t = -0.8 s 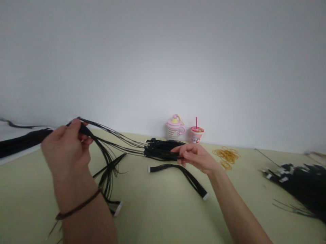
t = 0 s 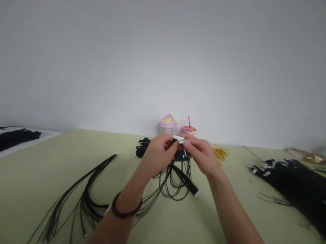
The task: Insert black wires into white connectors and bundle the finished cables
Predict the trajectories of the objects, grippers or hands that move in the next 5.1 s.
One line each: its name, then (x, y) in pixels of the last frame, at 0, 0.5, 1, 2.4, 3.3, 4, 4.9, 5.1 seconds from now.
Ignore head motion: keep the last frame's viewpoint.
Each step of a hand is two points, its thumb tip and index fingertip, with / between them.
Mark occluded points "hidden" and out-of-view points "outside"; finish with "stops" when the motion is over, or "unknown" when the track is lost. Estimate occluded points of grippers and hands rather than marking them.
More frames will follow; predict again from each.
black wire harness with white connectors: (176, 166) (185, 157) (186, 159) (183, 170) (173, 164) (190, 150) (181, 165) (180, 166)
left hand: (183, 142)/(181, 146) (197, 159)/(187, 139) (183, 155)/(181, 158) (194, 155)/(187, 160) (184, 142)/(179, 145) (191, 155)/(193, 160) (190, 152)/(181, 157) (186, 155)/(180, 154)
right hand: (184, 143)/(179, 148) (191, 135)/(187, 138) (197, 134)/(192, 138) (184, 140)/(182, 139) (181, 143)/(181, 142) (195, 134)/(196, 137) (190, 139)/(190, 142) (189, 140)/(190, 144)

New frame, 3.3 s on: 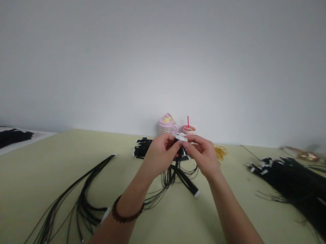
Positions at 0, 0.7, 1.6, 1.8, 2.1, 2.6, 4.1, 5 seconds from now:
black wire harness with white connectors: (174, 164) (191, 149) (182, 165) (181, 166) (178, 167) (186, 153) (181, 165) (166, 165)
left hand: (185, 142)/(179, 144) (192, 154)/(194, 160) (191, 152)/(182, 157) (187, 155)/(181, 154) (182, 156)/(179, 138) (189, 159)/(186, 146) (193, 152)/(190, 149) (156, 127)/(152, 135)
right hand: (182, 143)/(182, 142) (196, 134)/(196, 136) (192, 139)/(191, 141) (190, 140)/(190, 144) (187, 141)/(188, 145) (202, 131)/(203, 135) (187, 143)/(192, 138) (217, 144)/(215, 138)

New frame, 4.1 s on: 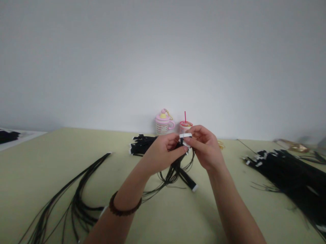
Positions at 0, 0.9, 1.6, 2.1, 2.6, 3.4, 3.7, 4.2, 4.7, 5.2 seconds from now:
black wire harness with white connectors: (178, 161) (162, 162) (179, 166) (180, 168) (179, 169) (172, 162) (168, 159) (163, 157) (164, 157) (167, 153)
left hand: (191, 148)/(187, 145) (151, 123)/(147, 132) (183, 134)/(183, 143) (188, 156)/(188, 152) (185, 159)/(185, 158) (186, 140)/(180, 135) (178, 137)/(173, 129) (169, 133)/(166, 127) (169, 135)/(169, 134) (167, 128)/(169, 127)
right hand: (184, 139)/(189, 133) (216, 139)/(213, 133) (179, 135)/(179, 136) (178, 137)/(178, 137) (179, 140)/(180, 140) (181, 139)/(178, 129) (181, 150)/(180, 131) (186, 146)/(188, 148) (194, 145)/(192, 143) (183, 146)/(181, 138)

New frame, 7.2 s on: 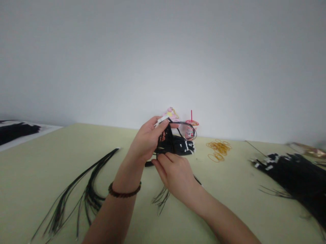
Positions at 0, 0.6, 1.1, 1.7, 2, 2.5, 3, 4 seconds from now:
black wire harness with white connectors: (170, 144) (170, 145) (173, 148) (173, 160) (170, 162) (168, 157) (177, 164) (179, 165)
left hand: (173, 120)/(170, 122) (176, 123)/(173, 124) (177, 124)/(174, 125) (184, 135)/(184, 137) (181, 129)/(180, 134) (172, 123)/(172, 135) (182, 134)/(183, 143) (184, 136)/(185, 146)
right hand: (154, 161)/(158, 165) (153, 163)/(156, 168) (170, 149)/(176, 161) (183, 141)/(180, 138) (180, 142)/(178, 141) (184, 138)/(185, 138) (184, 133)/(182, 134) (185, 134)/(182, 136)

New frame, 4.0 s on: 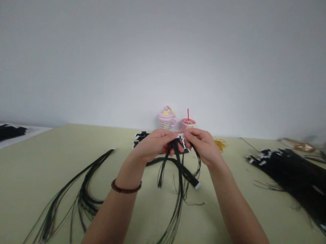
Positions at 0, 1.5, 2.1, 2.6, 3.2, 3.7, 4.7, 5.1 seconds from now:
black wire harness with white connectors: (178, 164) (177, 167) (178, 163) (178, 163) (178, 160) (178, 158) (177, 155) (178, 155)
left hand: (182, 134)/(184, 145) (182, 140)/(176, 146) (181, 134)/(175, 141) (181, 138)/(177, 143) (178, 133)/(173, 139) (176, 133)/(173, 138) stops
right hand: (183, 133)/(180, 135) (181, 134)/(178, 138) (176, 149)/(175, 141) (183, 156)/(182, 142) (185, 145)/(186, 148) (180, 148)/(178, 153) (181, 146)/(180, 144) (178, 144)/(183, 144)

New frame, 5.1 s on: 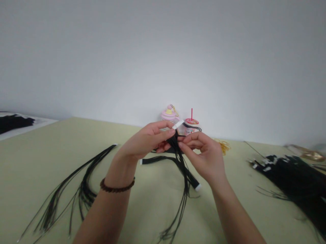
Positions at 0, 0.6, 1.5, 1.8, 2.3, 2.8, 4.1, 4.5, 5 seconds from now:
black wire harness with white connectors: (178, 155) (179, 158) (171, 155) (171, 158) (171, 157) (170, 156) (171, 158) (171, 158) (172, 154)
left hand: (178, 131)/(176, 135) (178, 136)/(177, 139) (168, 126)/(166, 132) (170, 129)/(171, 138) (172, 128)/(172, 135) (172, 126)/(174, 136) (177, 131)/(176, 143) (176, 130)/(176, 142) (172, 127)/(171, 136)
right hand: (179, 144)/(184, 144) (181, 146)/(184, 146) (260, 138)/(258, 135) (300, 118)/(294, 116) (218, 135)/(217, 140) (185, 139)/(185, 147) (184, 140)/(183, 147) (182, 140)/(182, 145) (202, 139)/(205, 139)

